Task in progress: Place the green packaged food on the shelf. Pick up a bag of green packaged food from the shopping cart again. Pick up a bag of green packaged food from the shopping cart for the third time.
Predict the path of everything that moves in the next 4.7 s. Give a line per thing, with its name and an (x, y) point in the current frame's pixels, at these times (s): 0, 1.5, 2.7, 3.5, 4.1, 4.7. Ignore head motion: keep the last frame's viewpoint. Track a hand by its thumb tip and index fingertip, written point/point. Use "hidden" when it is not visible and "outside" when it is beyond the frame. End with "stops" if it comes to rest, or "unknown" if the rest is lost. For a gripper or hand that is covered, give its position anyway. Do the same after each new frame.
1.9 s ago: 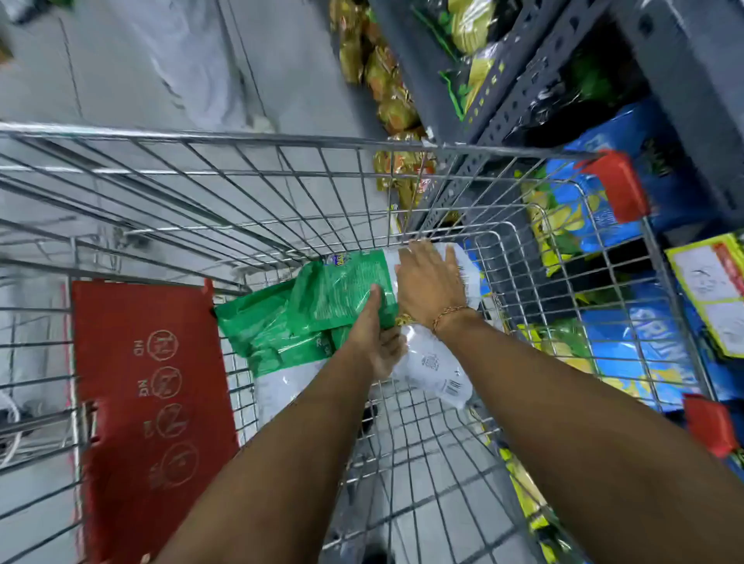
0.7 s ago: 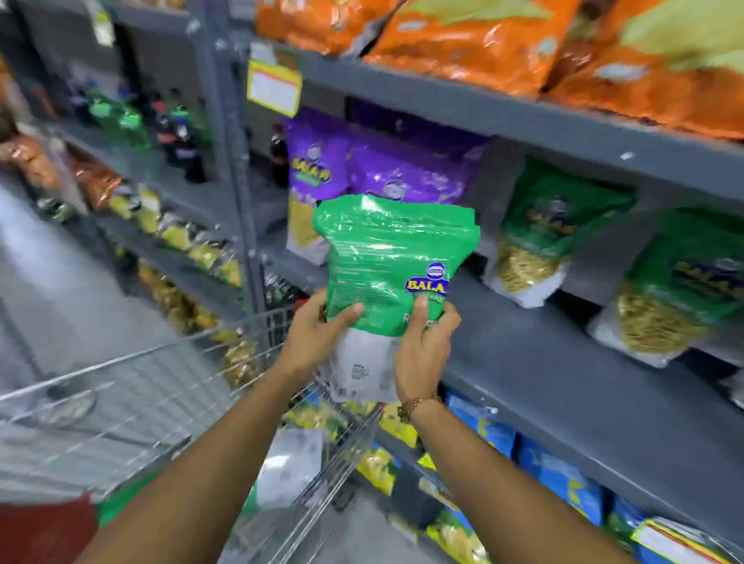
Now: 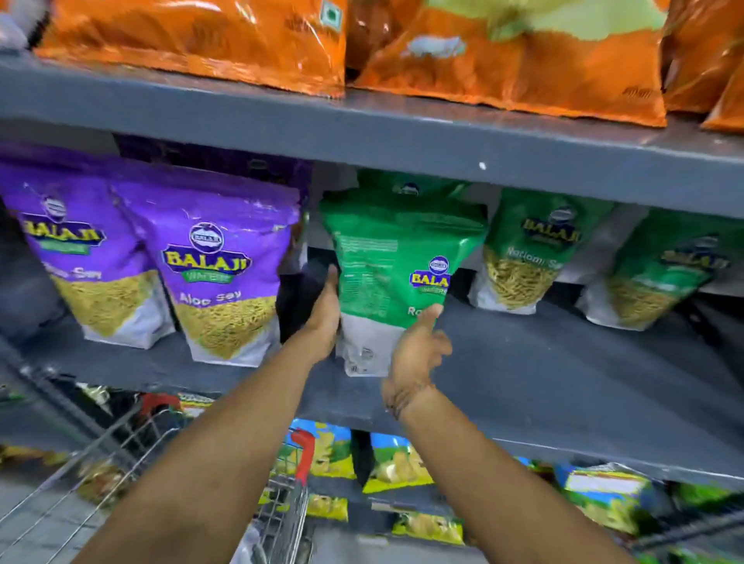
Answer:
green Balaji Ratlami Sev bag: hidden outside (581, 356) (549, 307) (568, 312) (568, 312)
left hand: (329, 264)/(365, 289) outside (522, 356)/(474, 337) (512, 302)/(503, 302) (348, 407)/(381, 422) outside
right hand: (437, 303)/(425, 314) outside (633, 374)/(606, 350) (637, 348)/(594, 346) (493, 413)/(476, 426) outside

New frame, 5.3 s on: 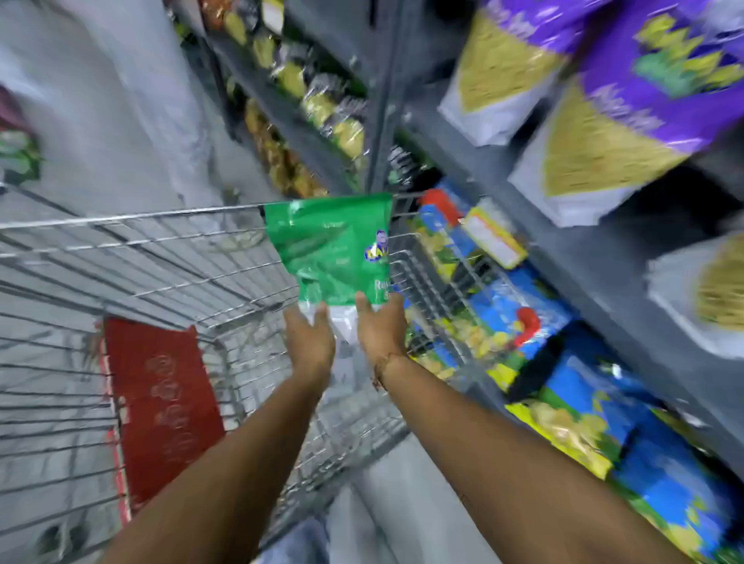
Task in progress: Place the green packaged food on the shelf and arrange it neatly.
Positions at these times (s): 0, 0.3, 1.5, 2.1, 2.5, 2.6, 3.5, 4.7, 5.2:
green Balaji Ratlami Sev bag: (709, 291) (709, 291) (709, 291) (709, 291) (709, 291) outside outside outside outside
green Balaji Ratlami Sev bag: (337, 273) (661, 237) outside hidden hidden hidden hidden hidden hidden
left hand: (320, 304)/(310, 310) (571, 290)/(567, 289) outside outside outside outside outside outside unknown
right hand: (360, 294)/(380, 299) (670, 308)/(677, 305) outside outside outside outside outside outside unknown

